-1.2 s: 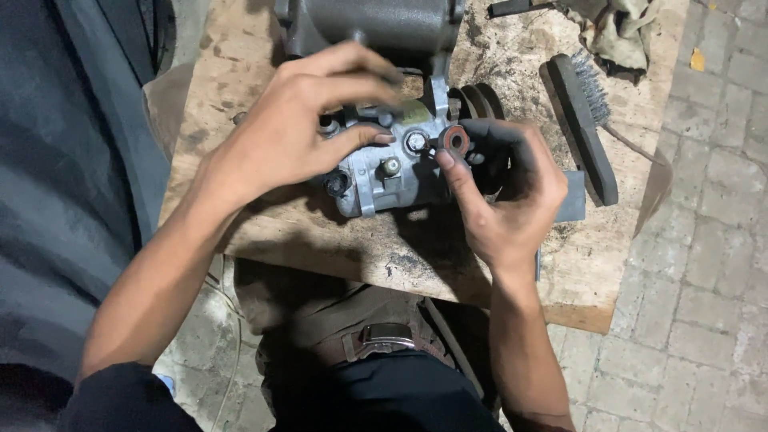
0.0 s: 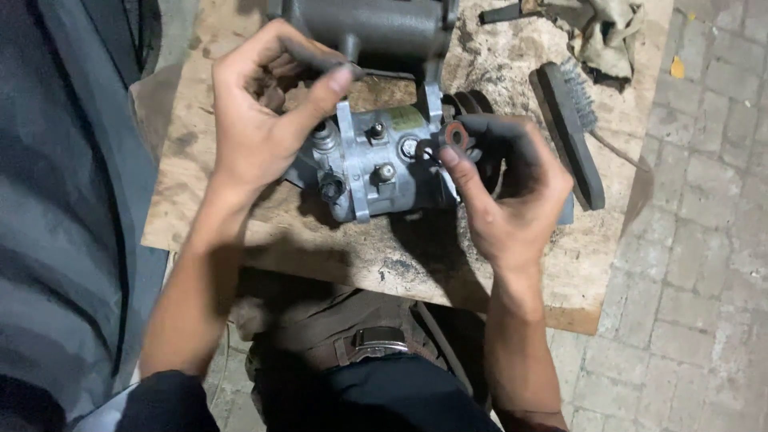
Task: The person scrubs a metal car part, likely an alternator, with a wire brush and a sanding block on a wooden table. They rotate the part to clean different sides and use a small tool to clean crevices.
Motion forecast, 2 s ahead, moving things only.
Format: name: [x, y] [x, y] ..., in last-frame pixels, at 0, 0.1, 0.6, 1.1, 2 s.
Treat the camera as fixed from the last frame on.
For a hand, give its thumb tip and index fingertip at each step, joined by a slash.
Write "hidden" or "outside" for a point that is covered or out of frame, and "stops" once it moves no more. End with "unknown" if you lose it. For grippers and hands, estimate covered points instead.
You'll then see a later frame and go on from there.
reddish-brown ring washer with black attachment: [455, 137] [438, 127] [377, 125] stops
small dark metal nut: [355, 72] [339, 74] [314, 85] [347, 97] [364, 106]
left hand: [349, 74]/[332, 67] [325, 76]/[319, 73] [309, 91]/[308, 87] [344, 102]/[341, 86] [369, 115]/[363, 89]
right hand: [446, 147]/[469, 130] [428, 141]/[450, 115] [369, 139]/[382, 109] [368, 149]/[395, 88] [372, 145]/[394, 107]

